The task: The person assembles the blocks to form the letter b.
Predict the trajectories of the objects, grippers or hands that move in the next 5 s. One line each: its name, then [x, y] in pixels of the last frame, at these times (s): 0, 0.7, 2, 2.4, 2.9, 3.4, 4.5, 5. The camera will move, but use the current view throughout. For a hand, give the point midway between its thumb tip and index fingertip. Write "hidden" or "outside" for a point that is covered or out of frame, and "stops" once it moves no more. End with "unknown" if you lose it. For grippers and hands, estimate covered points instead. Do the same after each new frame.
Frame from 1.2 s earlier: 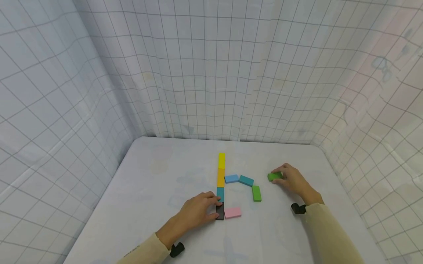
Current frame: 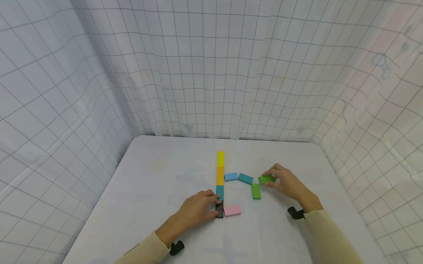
green block: [266, 179] [258, 188] [249, 203] [248, 205] stops
right hand: [257, 182] [248, 191] [240, 206] [238, 208] [238, 208] [239, 199] [248, 191] [247, 191]

